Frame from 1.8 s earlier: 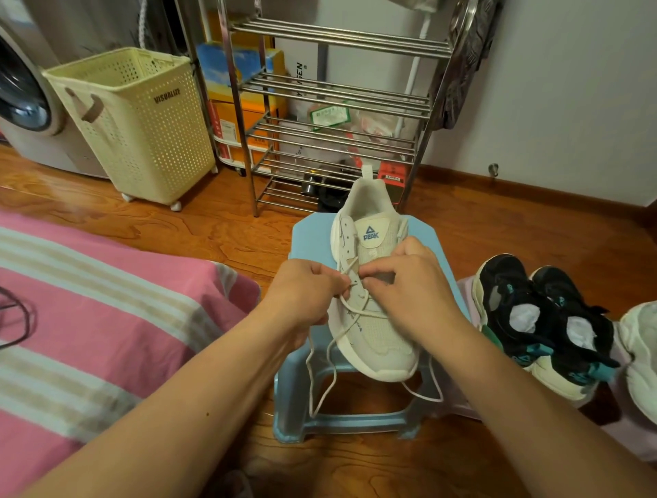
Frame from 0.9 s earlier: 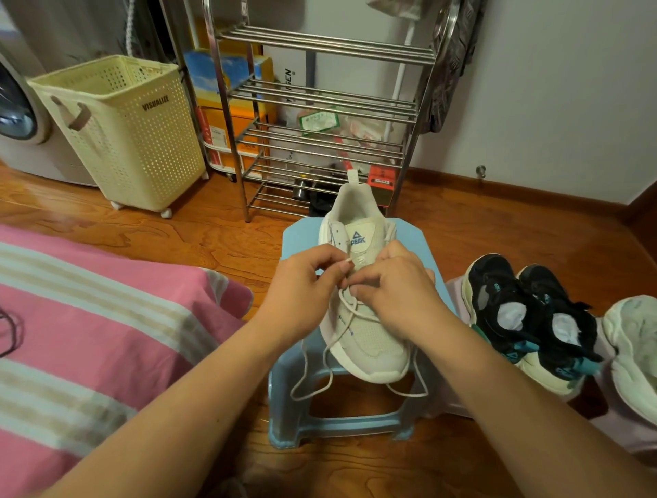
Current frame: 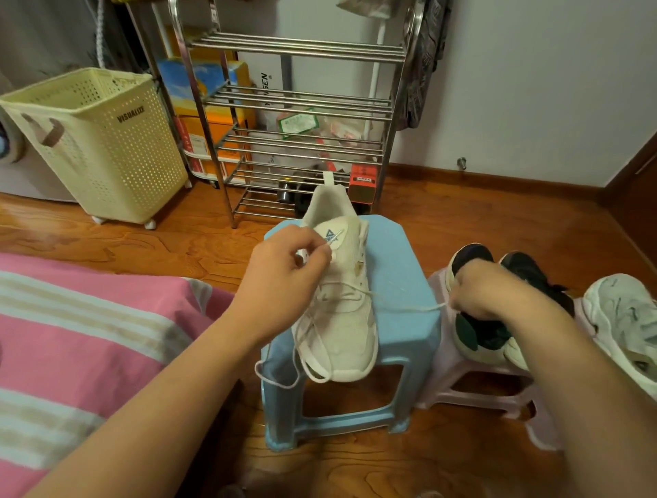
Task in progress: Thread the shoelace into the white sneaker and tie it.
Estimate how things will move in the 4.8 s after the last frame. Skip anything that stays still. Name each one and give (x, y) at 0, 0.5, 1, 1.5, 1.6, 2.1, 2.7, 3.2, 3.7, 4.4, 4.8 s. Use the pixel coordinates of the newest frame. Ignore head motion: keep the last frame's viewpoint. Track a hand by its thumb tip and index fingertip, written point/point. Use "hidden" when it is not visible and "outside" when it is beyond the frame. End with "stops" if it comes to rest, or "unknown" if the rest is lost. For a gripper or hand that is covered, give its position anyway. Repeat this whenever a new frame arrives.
white sneaker with blue logo: (334, 287) (341, 288) (341, 271) (348, 291) (347, 290) (348, 290) (351, 288) (348, 288) (338, 287) (334, 258) (336, 259)
white shoelace: (344, 293) (353, 288) (367, 276) (360, 305) (360, 304) (365, 308) (363, 302) (362, 298) (323, 282) (317, 258) (322, 252)
left hand: (323, 246)/(330, 260) (351, 296)/(345, 312) (365, 274)/(353, 287) (343, 272)/(346, 273) (340, 282)/(348, 271) (360, 277)/(358, 268) (346, 282)/(353, 281) (361, 281)/(363, 270) (147, 198)/(148, 199) (268, 192)/(275, 197) (257, 159)/(265, 155)
right hand: (458, 303)/(453, 307) (363, 285)/(371, 291) (357, 283)/(362, 300) (378, 289)/(372, 299) (375, 289)/(370, 300) (391, 278)/(385, 290) (376, 282)/(370, 291) (365, 284)/(364, 288) (377, 280)/(363, 274) (355, 234)/(341, 233) (331, 266)/(348, 249)

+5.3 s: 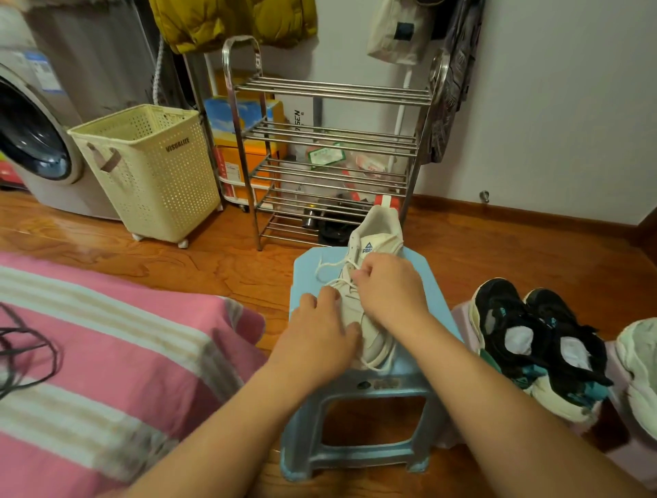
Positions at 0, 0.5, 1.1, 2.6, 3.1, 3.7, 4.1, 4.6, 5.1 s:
white sneaker with blue logo: (364, 287) (367, 289) (385, 300) (375, 320) (383, 313) (360, 318) (366, 321) (359, 326) (361, 326)
white shoelace: (345, 279) (353, 288) (379, 306) (358, 299) (410, 278) (346, 318) (360, 325) (348, 315) (355, 305)
left hand: (354, 323)/(341, 303) (344, 331)/(337, 294) (356, 336)/(341, 294) (309, 341)/(318, 288) (305, 341)/(320, 287) (373, 389)/(322, 321) (383, 391)/(335, 343) (381, 391)/(334, 342) (380, 392)/(333, 331)
right hand: (360, 262)/(367, 276) (356, 258)/(368, 282) (422, 239)/(417, 231) (410, 322)/(387, 283) (508, 230)/(494, 212) (357, 284)/(387, 292) (391, 269)/(397, 289) (355, 274)/(362, 277) (367, 255)/(362, 257)

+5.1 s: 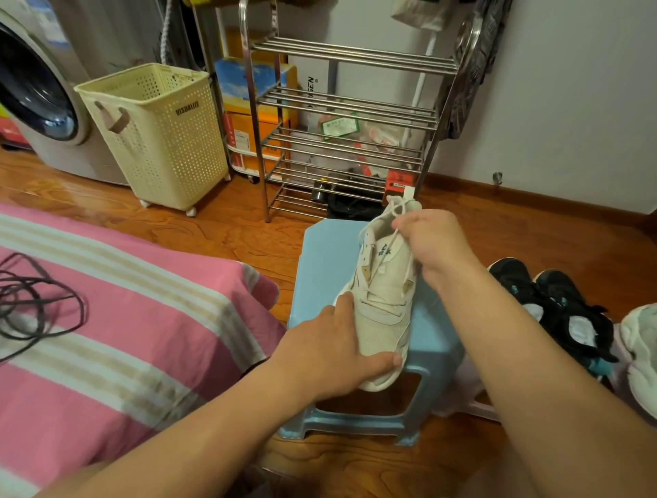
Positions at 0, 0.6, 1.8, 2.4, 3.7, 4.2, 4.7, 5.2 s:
white sneaker with blue logo: (383, 293) (386, 292) (408, 288) (391, 292) (388, 291) stops
white shoelace: (378, 272) (389, 274) (407, 289) (363, 294) (371, 291) (374, 291) stops
left hand: (402, 354)/(354, 297) (385, 276)/(368, 244) (411, 253)/(433, 266) (252, 249)/(267, 257) (332, 264)/(345, 271) (349, 267)/(358, 274) (359, 257)/(351, 278) (357, 269)/(348, 290)
right hand: (392, 224)/(386, 226) (403, 247)/(409, 222) (404, 302)/(399, 317) (423, 249)/(408, 242) (403, 248)/(405, 265) (392, 252)/(383, 242) (381, 261)/(372, 257) (376, 262)/(371, 256)

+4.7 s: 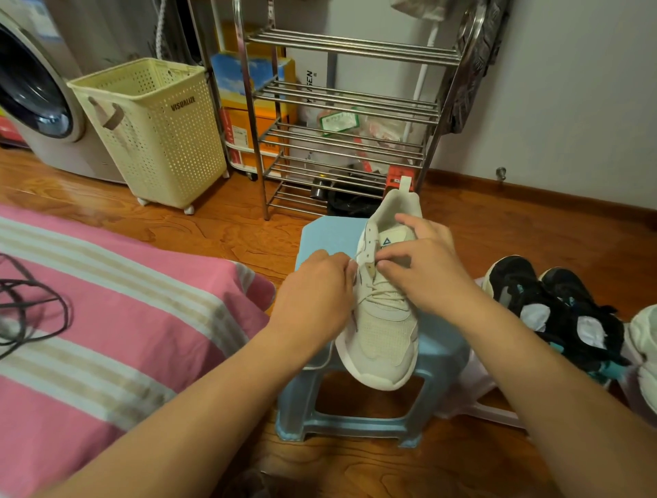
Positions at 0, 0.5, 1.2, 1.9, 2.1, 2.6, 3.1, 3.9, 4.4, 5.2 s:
white shoelace: (374, 292) (375, 292) (386, 300) (394, 283) (397, 277) (413, 277) (408, 279) (402, 280) (403, 281) (384, 281)
left hand: (355, 257)/(347, 279) (353, 269)/(344, 291) (377, 269)/(386, 240) (380, 262)/(376, 259) (378, 263)/(373, 258) (376, 259)/(374, 256) (386, 251)/(398, 244) (406, 253)/(410, 242) (404, 256)/(406, 252) (368, 251)/(367, 247)
right hand: (378, 260)/(370, 257) (374, 261)/(369, 255) (374, 263)/(367, 266) (401, 271)/(422, 274) (428, 261)/(432, 277) (498, 227)/(476, 226) (446, 261)/(430, 268) (426, 262)/(416, 272) (419, 254)/(414, 260) (394, 257)/(398, 262)

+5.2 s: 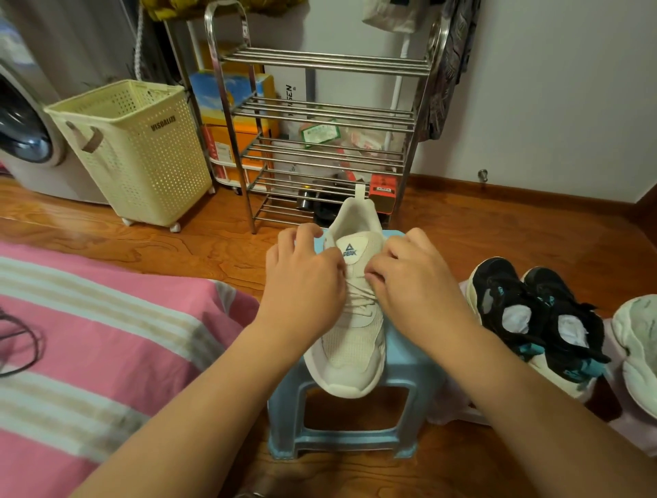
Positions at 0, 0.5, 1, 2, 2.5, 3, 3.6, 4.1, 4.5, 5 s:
white sneaker with blue logo: (352, 298) (351, 297) (353, 298) (346, 294) (341, 293) (342, 296) (334, 291) (343, 289) (348, 285) (349, 285)
white shoelace: (358, 294) (357, 294) (358, 295) (350, 289) (341, 288) (335, 274) (335, 277) (345, 276) (350, 274) (344, 277)
left hand: (340, 264)/(340, 260) (335, 267)/(342, 265) (335, 270)/(342, 259) (334, 261)/(335, 258) (338, 258)/(339, 260) (129, 255)/(146, 236) (291, 235)/(293, 243) (286, 245)/(294, 255) (312, 244)/(310, 249) (359, 303)/(322, 234)
right hand: (367, 269)/(371, 273) (365, 269)/(367, 273) (377, 276)/(376, 271) (351, 265)/(349, 266) (341, 268)/(339, 240) (379, 240)/(364, 220) (391, 254)/(370, 232) (414, 262)/(406, 281) (381, 270)/(374, 255) (355, 258)/(358, 261)

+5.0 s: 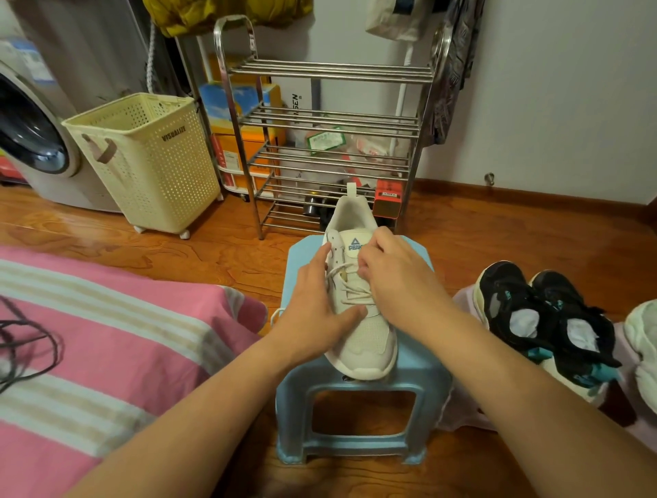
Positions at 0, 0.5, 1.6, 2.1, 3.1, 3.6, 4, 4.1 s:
white shoelace: (350, 282) (359, 280) (369, 289) (392, 327) (355, 277) (355, 279) (372, 283) (384, 283)
left hand: (365, 308)/(328, 241) (312, 257)/(321, 271) (343, 259)/(328, 236) (374, 328)/(381, 286) (322, 327)/(332, 303) (332, 303)/(338, 282) (337, 290)/(338, 281) (346, 287)/(348, 269)
right hand: (360, 264)/(364, 267) (369, 279)/(375, 256) (372, 269)/(377, 254) (404, 325)/(401, 328) (377, 276)/(381, 293) (363, 287)/(372, 302) (395, 300)/(396, 308) (417, 302)/(416, 301)

